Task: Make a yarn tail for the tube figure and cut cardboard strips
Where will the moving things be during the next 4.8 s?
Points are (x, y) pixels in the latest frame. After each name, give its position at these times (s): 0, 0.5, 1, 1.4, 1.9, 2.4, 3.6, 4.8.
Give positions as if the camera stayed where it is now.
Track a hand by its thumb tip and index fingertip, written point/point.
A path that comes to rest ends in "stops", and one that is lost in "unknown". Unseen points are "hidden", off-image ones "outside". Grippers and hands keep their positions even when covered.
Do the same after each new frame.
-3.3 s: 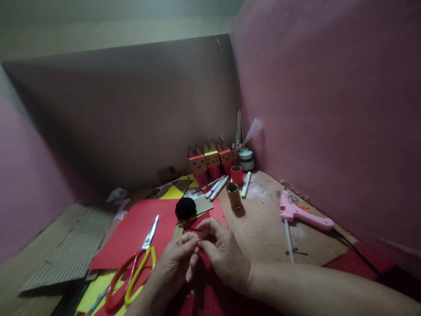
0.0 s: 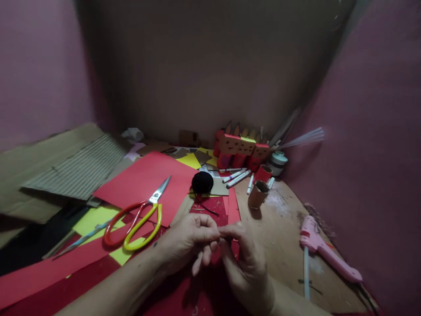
corrugated cardboard strip: (82, 167) (82, 167) (82, 167) (82, 167) (82, 167) (94, 164) (216, 193) (217, 193)
left hand: (220, 232)/(215, 238) (220, 229)/(214, 234) (213, 216)/(207, 224) (165, 186)/(163, 187) outside (77, 178)/(63, 171) (202, 203)/(197, 195) (202, 221)/(205, 219)
right hand: (225, 243)/(217, 236) (221, 237)/(218, 227) (214, 226)/(213, 232) (214, 230)/(214, 238) (215, 230)/(213, 242) (213, 233)/(213, 243) (219, 225)/(215, 215) (217, 226)/(211, 215)

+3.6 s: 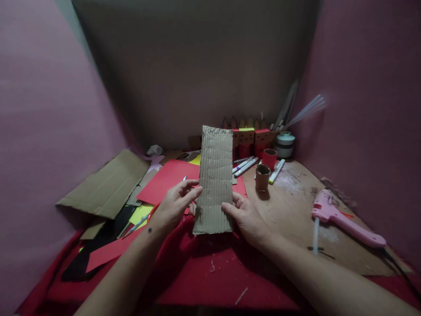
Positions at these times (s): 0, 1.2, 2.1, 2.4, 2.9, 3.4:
corrugated cardboard strip: (215, 180) (218, 180) (222, 178) (221, 181) (217, 184) (223, 242)
left hand: (203, 189)/(203, 185) (209, 203)/(213, 203) (205, 201)/(199, 212) (196, 194)/(190, 206) (200, 191)/(202, 174) (190, 189)/(196, 189)

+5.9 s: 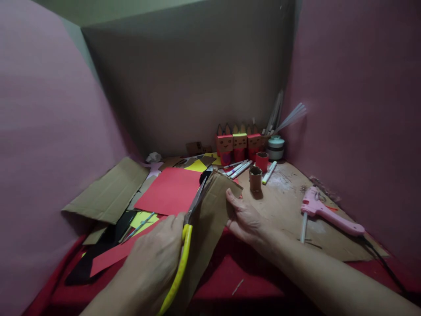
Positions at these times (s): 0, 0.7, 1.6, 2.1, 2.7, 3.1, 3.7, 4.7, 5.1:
corrugated cardboard strip: (207, 228) (205, 233) (204, 240) (203, 244) (204, 245) (197, 208) (200, 184) (189, 182) (187, 179)
red and yellow handled scissors: (187, 224) (192, 219) (181, 213) (166, 201) (156, 215) stops
left hand: (185, 248)/(190, 236) (182, 231)/(188, 231) (178, 225)/(180, 226) (172, 209)/(166, 210) (180, 214)/(181, 210) (189, 222)/(193, 216) (193, 198)/(191, 187) (189, 191)/(193, 189) (189, 197)/(186, 198)
right hand: (226, 189)/(220, 187) (223, 195)/(216, 195) (222, 195)/(216, 197) (231, 188)/(222, 191) (229, 189)/(221, 190) (222, 195)/(213, 198) (214, 218)/(211, 194) (214, 209)/(211, 212) (220, 198)/(218, 187)

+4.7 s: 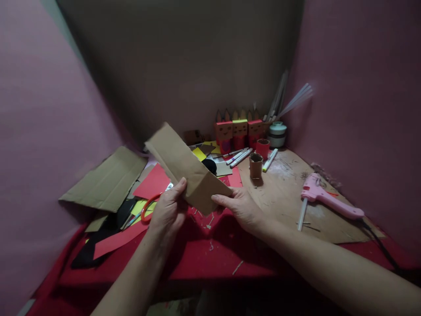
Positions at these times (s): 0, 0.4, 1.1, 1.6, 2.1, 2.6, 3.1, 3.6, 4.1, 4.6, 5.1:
corrugated cardboard strip: (187, 169) (184, 166) (196, 192) (182, 225) (189, 216) (186, 204) (191, 201) (208, 202) (207, 203) (208, 214) (203, 226)
left hand: (188, 179)/(192, 177) (188, 184)/(185, 185) (199, 210)/(194, 201) (180, 253)/(176, 228) (186, 253)/(189, 229) (188, 244)/(192, 230) (187, 241)/(191, 236) (202, 248)/(206, 248) (198, 225)/(201, 233) (197, 221)/(204, 232) (181, 208)/(191, 218)
right hand: (213, 196)/(210, 199) (220, 185)/(218, 174) (215, 210)/(204, 198) (205, 238)/(186, 244) (202, 245)/(187, 231) (200, 235)/(192, 231) (213, 200)/(211, 180) (207, 214)/(204, 201) (202, 223)/(196, 214) (209, 238)/(189, 233) (214, 229)/(192, 210)

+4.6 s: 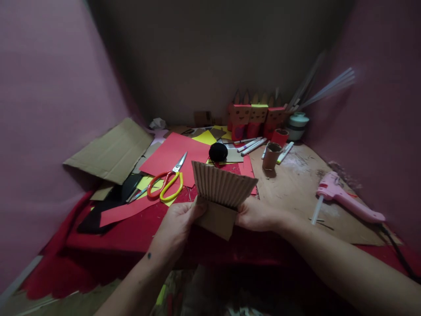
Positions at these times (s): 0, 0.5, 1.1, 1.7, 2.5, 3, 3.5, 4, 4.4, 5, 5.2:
corrugated cardboard strip: (220, 197) (215, 208) (222, 182) (208, 183) (207, 182) (209, 182) (219, 177) (224, 175) (229, 167) (235, 158) (234, 160)
left hand: (208, 203)/(214, 215) (194, 188)/(203, 199) (201, 203)/(209, 202) (206, 203)/(208, 190) unknown
right hand: (220, 221)/(200, 213) (224, 213)/(204, 191) (222, 200)/(214, 192) (223, 198)/(217, 203) (225, 203)/(224, 204) (228, 198)/(229, 205) (227, 192)/(220, 197) (231, 194)/(222, 199) (228, 184)/(220, 191) (227, 166)/(221, 165) (231, 169)/(221, 171)

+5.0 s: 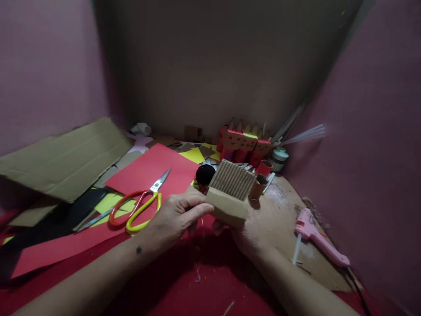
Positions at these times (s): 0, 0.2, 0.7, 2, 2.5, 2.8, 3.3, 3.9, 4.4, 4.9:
corrugated cardboard strip: (230, 191) (227, 193) (224, 202) (222, 200) (222, 199) (220, 199) (214, 198) (215, 206) (211, 202) (211, 208)
left hand: (212, 206)/(212, 216) (207, 201)/(208, 213) (217, 206)/(214, 219) (201, 207)/(204, 214) (202, 208)/(206, 212) (207, 214)/(215, 210) (203, 208)/(206, 207) (196, 206)/(208, 204) (198, 204)/(203, 207) (199, 210)/(202, 214)
right hand: (220, 201)/(213, 196) (224, 204)/(211, 203) (222, 219)/(214, 218) (219, 214)/(208, 212) (222, 209)/(217, 210) (221, 214)/(212, 217) (231, 209)/(224, 210) (229, 210)/(220, 201) (241, 204)/(234, 204) (225, 215)/(222, 214)

